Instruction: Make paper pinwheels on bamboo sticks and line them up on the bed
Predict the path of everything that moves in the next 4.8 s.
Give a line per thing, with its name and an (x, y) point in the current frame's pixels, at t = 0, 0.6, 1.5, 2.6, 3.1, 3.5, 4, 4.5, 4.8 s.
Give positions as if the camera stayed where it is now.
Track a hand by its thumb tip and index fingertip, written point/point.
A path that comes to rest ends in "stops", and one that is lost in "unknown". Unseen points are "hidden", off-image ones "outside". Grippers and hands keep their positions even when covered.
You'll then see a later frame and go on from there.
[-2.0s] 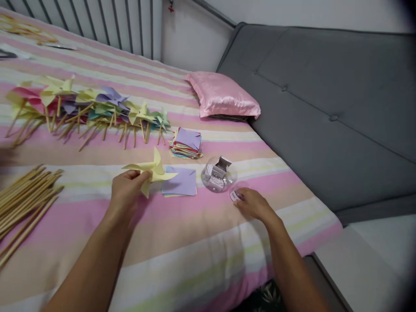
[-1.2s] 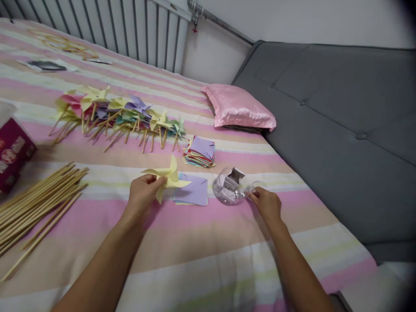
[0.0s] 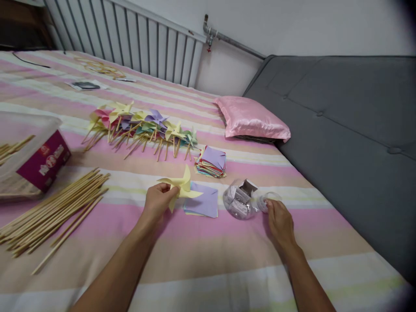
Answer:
yellow paper pinwheel: (182, 187) (182, 187) (177, 185) (174, 186) (174, 186) (174, 185) (172, 182) (175, 183) (175, 184)
left hand: (181, 188)/(177, 191) (182, 188)/(177, 191) (176, 186)/(173, 190) (171, 187)/(169, 193) (171, 188)/(169, 193) (171, 187)/(170, 191) (170, 185)/(168, 188) (174, 186)/(172, 189) (173, 187)/(171, 190)
right hand: (270, 203)/(264, 201) (269, 203)/(268, 200) (209, 204)/(203, 194) unknown

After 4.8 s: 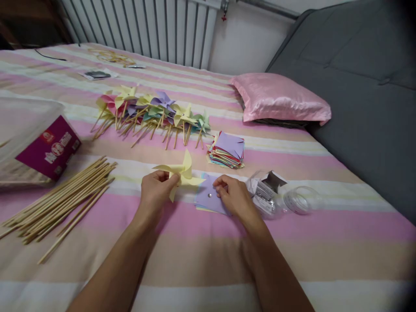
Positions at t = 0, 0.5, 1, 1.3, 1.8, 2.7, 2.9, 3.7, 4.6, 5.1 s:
yellow paper pinwheel: (182, 173) (183, 174) (185, 175) (186, 175) (190, 177) stops
metal thumbtack: (209, 195) (209, 197) (208, 184) (214, 176) (202, 182) (199, 181) (200, 180) (199, 176) hidden hidden
left hand: (179, 177)/(177, 180) (180, 176)/(176, 181) (183, 177)/(180, 182) (184, 176)/(180, 183) (189, 179)/(183, 186) (189, 182)/(184, 189) (190, 181)/(183, 189) (189, 181)/(184, 189) (186, 181)/(182, 189) (187, 181)/(185, 186)
right hand: (220, 188)/(213, 186) (212, 196)/(206, 197) (210, 185)/(210, 185) (215, 175)/(214, 174) (202, 185)/(202, 180) (199, 185)/(196, 178) (199, 185)/(198, 177) (203, 180)/(200, 172) (220, 192)/(217, 170) (227, 177)/(231, 164)

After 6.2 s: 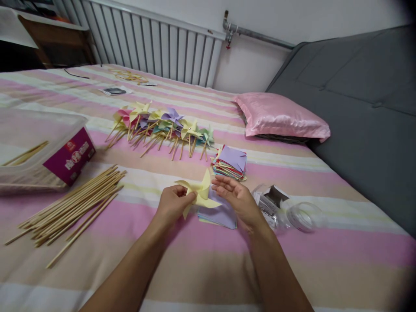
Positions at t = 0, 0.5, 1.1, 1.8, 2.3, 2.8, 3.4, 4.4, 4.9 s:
yellow paper pinwheel: (201, 192) (204, 201) (205, 202) (204, 200) (193, 188) (194, 188) (195, 192) (200, 196) (201, 196)
left hand: (199, 193)/(192, 199) (203, 200)/(200, 203) (206, 202)/(202, 205) (204, 200)/(199, 203) (190, 188)/(184, 194) (192, 189)/(187, 195) (196, 189)/(193, 192) (201, 193)/(199, 194) (202, 195)/(200, 195)
right hand: (218, 187)/(218, 176) (213, 196)/(211, 195) (210, 197)/(212, 201) (212, 194)/(213, 193) (219, 191)/(213, 185) (218, 190)/(213, 191) (217, 184)/(215, 186) (203, 196)/(202, 197) (204, 195)/(205, 194)

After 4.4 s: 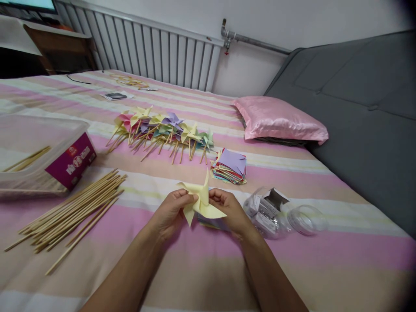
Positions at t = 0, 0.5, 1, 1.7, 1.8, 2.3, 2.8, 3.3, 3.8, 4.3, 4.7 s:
yellow paper pinwheel: (201, 200) (201, 200) (199, 199) (200, 198) (200, 198) (200, 198) (202, 199) (194, 188) (195, 188) (200, 190) (202, 190)
left hand: (201, 197)/(200, 197) (202, 198)/(201, 199) (201, 197)/(196, 199) (200, 196)/(199, 196) (200, 196)/(199, 196) (201, 196)/(201, 195) (203, 197)/(202, 197) (194, 189)/(191, 195) (197, 191)/(191, 199) (203, 196)/(196, 201) (203, 197)/(198, 200)
right hand: (203, 200)/(203, 201) (205, 198)/(206, 198) (204, 199)/(203, 195) (204, 195)/(204, 194) (204, 196)/(204, 194) (204, 197)/(203, 193) (203, 198)/(202, 195) (218, 186)/(221, 184) (200, 200)/(199, 201) (201, 199)/(200, 197) (202, 199)/(201, 198)

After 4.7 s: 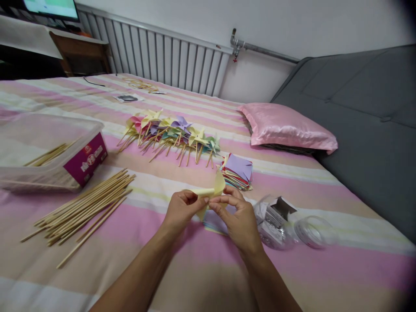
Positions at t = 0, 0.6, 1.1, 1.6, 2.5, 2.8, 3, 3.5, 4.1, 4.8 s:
right hand: (210, 202)/(210, 201) (211, 202)/(210, 201) (212, 201)/(211, 203) (213, 199)/(219, 197) (211, 200)/(207, 192) (211, 200)/(206, 193) (211, 200)/(206, 193) (211, 200)/(206, 192) (212, 201)/(206, 192) (211, 200)/(207, 188)

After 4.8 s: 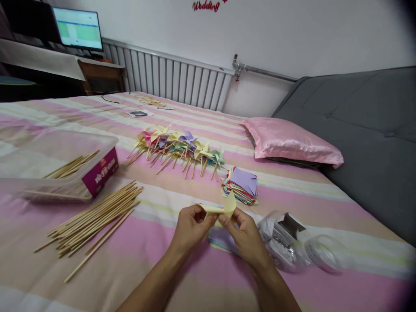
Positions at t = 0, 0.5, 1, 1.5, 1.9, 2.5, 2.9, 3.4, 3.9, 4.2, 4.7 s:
yellow paper pinwheel: (220, 210) (220, 211) (222, 211) (223, 214) (223, 217) (222, 220) (220, 224) (221, 223) (220, 223) (220, 223) (234, 231)
bamboo stick: hidden hidden hidden hidden hidden hidden hidden hidden hidden (129, 196) (205, 207)
left hand: (221, 214)/(217, 218) (222, 214)/(218, 215) (223, 215)/(222, 215) (226, 219)/(220, 222) (223, 222)/(218, 221) (224, 221)/(218, 223) (128, 197)/(129, 196) (114, 210)/(115, 208) (117, 209)/(115, 212) (130, 196)/(133, 197) (209, 206)/(210, 207)
right hand: (220, 214)/(214, 202) (219, 214)/(214, 204) (221, 213)/(216, 205) (222, 212)/(216, 211) (225, 219)/(219, 212) (220, 219)/(216, 214) (218, 224)/(216, 221) (218, 223)/(217, 220) (217, 223)/(215, 221) (218, 225)/(214, 218) (231, 227)/(228, 226)

